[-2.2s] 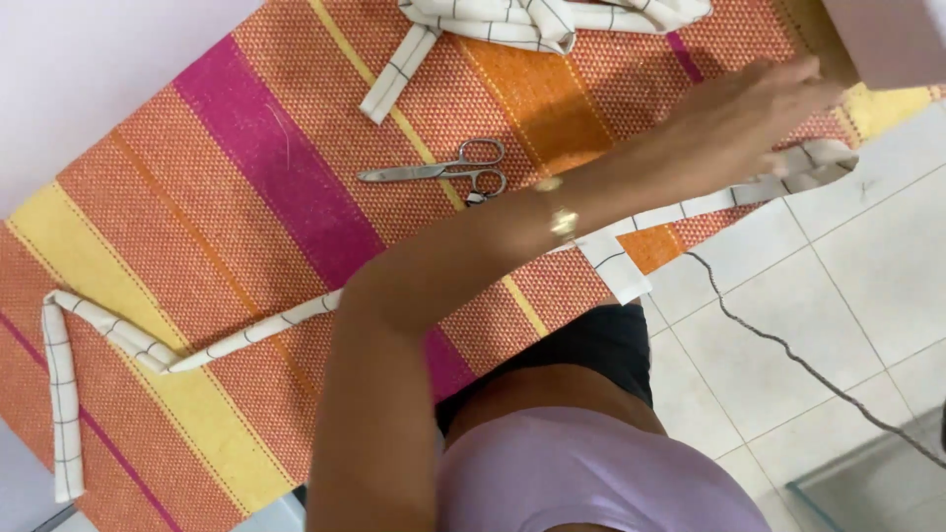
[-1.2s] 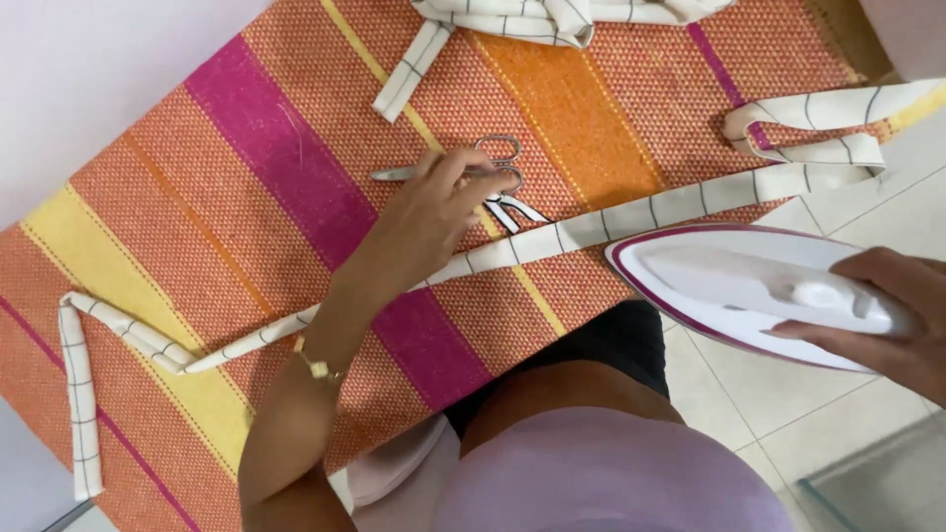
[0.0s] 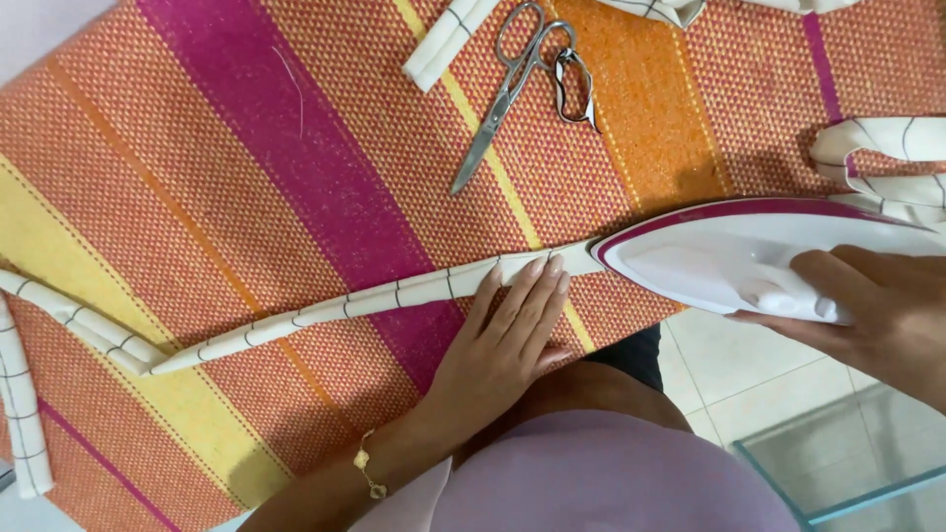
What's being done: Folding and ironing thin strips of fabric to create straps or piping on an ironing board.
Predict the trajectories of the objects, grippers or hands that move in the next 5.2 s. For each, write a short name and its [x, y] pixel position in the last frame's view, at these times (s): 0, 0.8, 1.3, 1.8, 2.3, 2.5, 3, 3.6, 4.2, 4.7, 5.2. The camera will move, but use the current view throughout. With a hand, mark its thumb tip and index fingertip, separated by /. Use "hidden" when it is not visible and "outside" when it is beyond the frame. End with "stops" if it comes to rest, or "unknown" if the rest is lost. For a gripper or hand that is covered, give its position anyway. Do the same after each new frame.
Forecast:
white and magenta iron: [739, 263] [677, 270] [648, 269] [643, 269] [623, 272] [610, 277] [677, 293] [682, 288] [639, 278] [584, 267] [582, 277]
long white checked fabric strip: [517, 267] [491, 271] [470, 271] [470, 269] [458, 274] [453, 272] [489, 271] [498, 271] [476, 269] [428, 276] [422, 280]
left hand: [579, 350]/[567, 277] [538, 341]/[511, 280] [519, 342]/[488, 281] [501, 339]/[472, 279] [491, 337]/[453, 276] [485, 333]/[448, 280] [520, 348]/[468, 266] [528, 337]/[477, 261] [515, 340]/[454, 266] [469, 338]/[419, 283] [458, 338]/[397, 281]
right hand: [752, 322]/[791, 280] [677, 332]/[744, 289] [644, 330]/[719, 289] [640, 327]/[719, 296] [617, 329]/[692, 293] [613, 333]/[684, 302] [675, 331]/[729, 298] [689, 323]/[719, 291] [640, 327]/[717, 307] [587, 324]/[644, 280] [578, 338]/[647, 300]

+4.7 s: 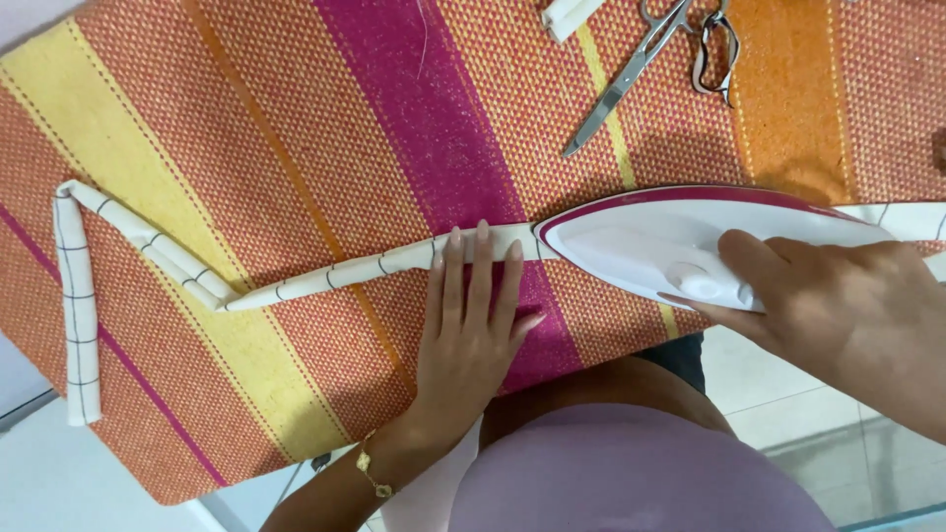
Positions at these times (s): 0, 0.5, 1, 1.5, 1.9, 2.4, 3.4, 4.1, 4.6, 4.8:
white and magenta iron: [687, 247] [685, 257] [659, 245] [647, 242] [648, 247] [604, 242] [624, 214] [812, 248] [577, 232] [709, 242]
long white checked fabric strip: [517, 241] [512, 244] [495, 239] [482, 241] [478, 240] [441, 241] [509, 238] [607, 234] [692, 232] [588, 233]
left hand: [553, 310]/[516, 246] [542, 308]/[494, 240] [530, 300]/[493, 242] [516, 299]/[472, 243] [507, 296]/[468, 240] [449, 288]/[439, 250] [453, 286]/[426, 251] [441, 281]/[426, 249] [436, 283]/[425, 250] [433, 284]/[423, 251]
right hand: [684, 306]/[757, 264] [674, 319]/[758, 285] [654, 300]/[733, 276] [636, 300]/[717, 268] [640, 307]/[715, 275] [596, 295]/[669, 268] [609, 287]/[689, 244] [792, 260]/[874, 269] [577, 242]/[604, 265] [665, 256]/[748, 249]

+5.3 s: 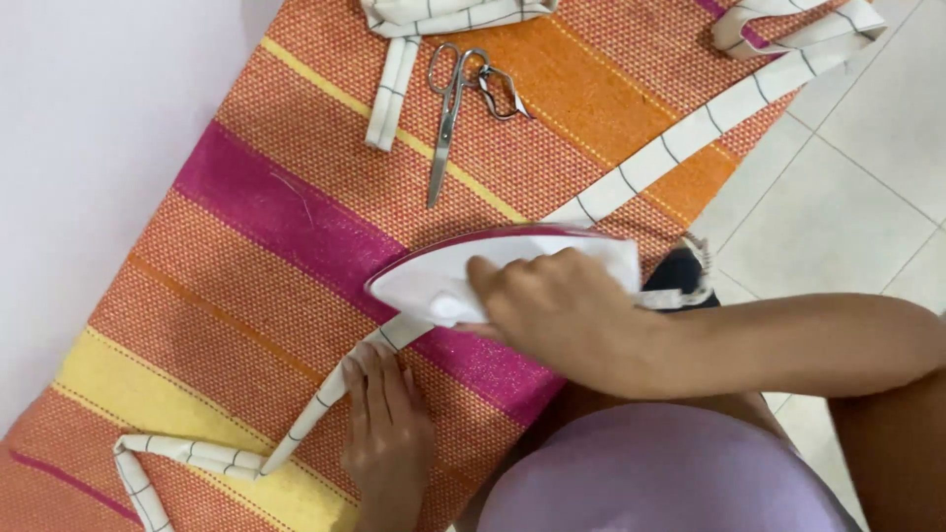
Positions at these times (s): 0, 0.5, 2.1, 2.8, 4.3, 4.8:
white and magenta iron: [488, 275] [688, 181] [607, 227] [607, 236] [482, 284] [479, 295]
long white checked fabric strip: [569, 216] [521, 256] [446, 307] [437, 311] [362, 356] [353, 361]
left hand: [404, 370]/[383, 349] [403, 372]/[384, 353] [492, 398]/[431, 341] [474, 394]/[405, 338] [451, 389]/[362, 367] [416, 389]/[354, 373]
right hand: [478, 311]/[516, 285] [682, 200]/[737, 151] [633, 261]/[660, 216] [642, 277]/[652, 222] [498, 339]/[514, 276] [497, 356]/[513, 287]

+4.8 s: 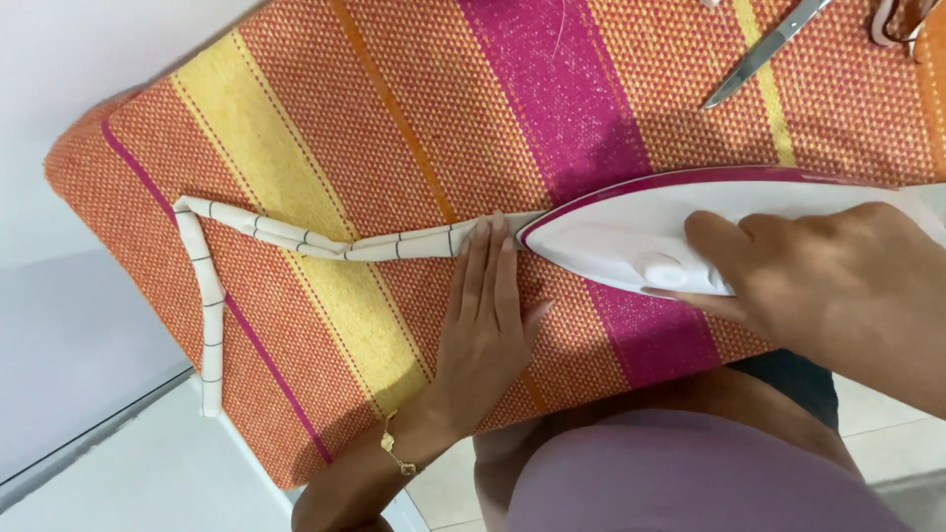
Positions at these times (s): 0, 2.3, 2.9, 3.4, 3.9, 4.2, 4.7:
white and magenta iron: [686, 233] [850, 248] outside [704, 259] [613, 311] stops
long white checked fabric strip: [510, 229] [655, 221] [760, 211] [756, 201] [765, 203] [723, 213] [714, 170]
left hand: [556, 293]/[511, 242] [560, 295]/[534, 234] [554, 292]/[528, 233] [444, 258]/[448, 223] [413, 237]/[409, 220] [405, 260]/[368, 264] [297, 288]/[294, 285]
right hand: [669, 308]/[738, 246] [824, 297]/[931, 273] outside [713, 285]/[711, 302] [651, 291]/[693, 223] [876, 219]/[941, 155] unknown

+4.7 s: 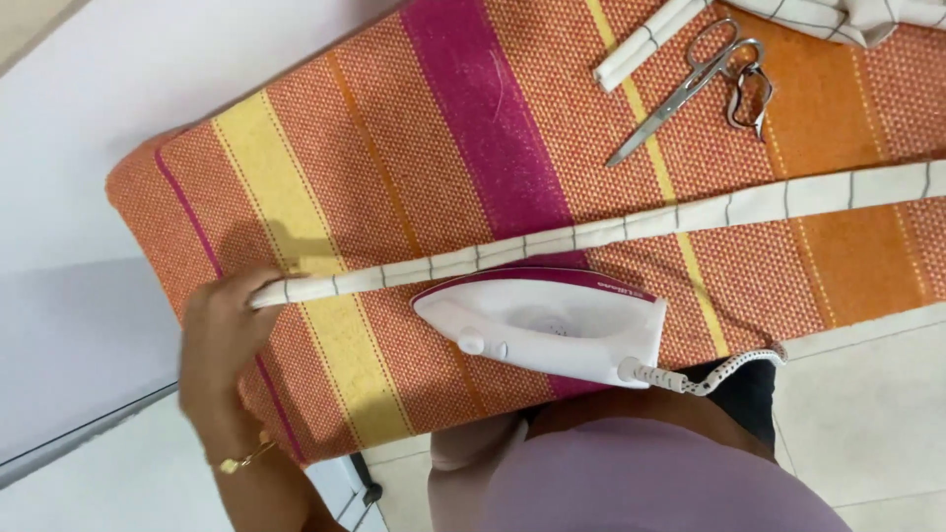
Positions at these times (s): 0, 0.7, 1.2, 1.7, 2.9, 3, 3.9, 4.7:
white and magenta iron: [547, 325] [547, 325] [547, 325] [543, 333] [803, 244] [806, 246] [717, 257] [698, 249]
long white checked fabric strip: [650, 222] [579, 243] [568, 242] [666, 223] [588, 240] [592, 242] [541, 255] [524, 254]
left hand: [293, 292]/[291, 289] [380, 304]/[449, 266] [389, 300]/[437, 251] [419, 283]/[424, 254] [585, 329]/[542, 250] [582, 334]/[540, 255] [586, 335]/[538, 257] [564, 330]/[513, 259]

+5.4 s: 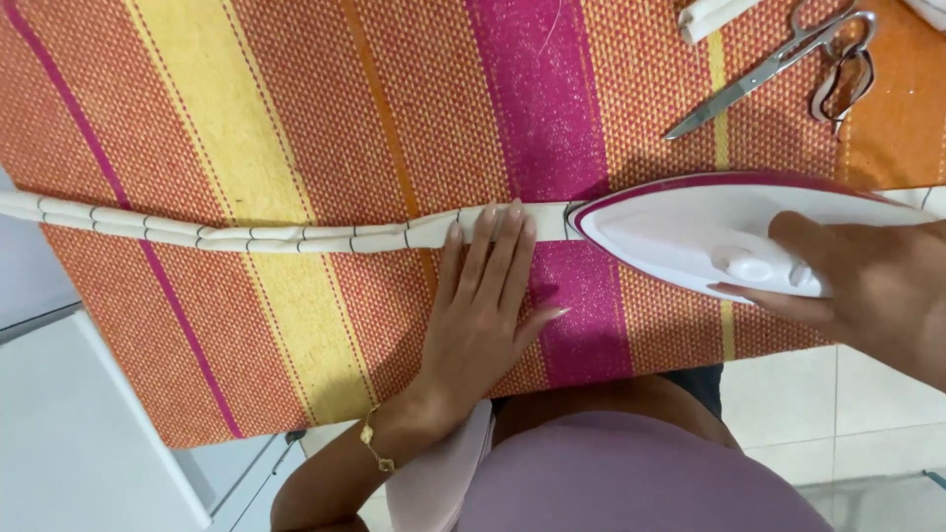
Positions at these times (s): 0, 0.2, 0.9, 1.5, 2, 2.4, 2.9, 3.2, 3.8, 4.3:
white and magenta iron: [732, 236] [711, 239] [688, 229] [683, 223] [662, 218] [638, 215] [617, 208] [616, 210] [598, 215] [560, 201]
long white checked fabric strip: [553, 222] [539, 222] [507, 226] [502, 218] [488, 219] [465, 220] [445, 222] [445, 218] [423, 216] [415, 222]
left hand: [570, 301]/[531, 221] [569, 300]/[529, 219] [538, 304]/[488, 232] [528, 290]/[479, 218] [523, 286]/[477, 217] [517, 287]/[459, 223] [502, 299]/[429, 234] [490, 279]/[427, 214] [434, 255]/[396, 214] [419, 259]/[392, 221]
right hand: [733, 293]/[793, 239] [720, 291]/[777, 238] [685, 272]/[742, 224] [689, 271]/[742, 218] [665, 278]/[714, 212] [641, 266]/[685, 203] [625, 266]/[659, 201] [619, 267]/[661, 205] [602, 279]/[641, 209] [566, 260]/[607, 196]

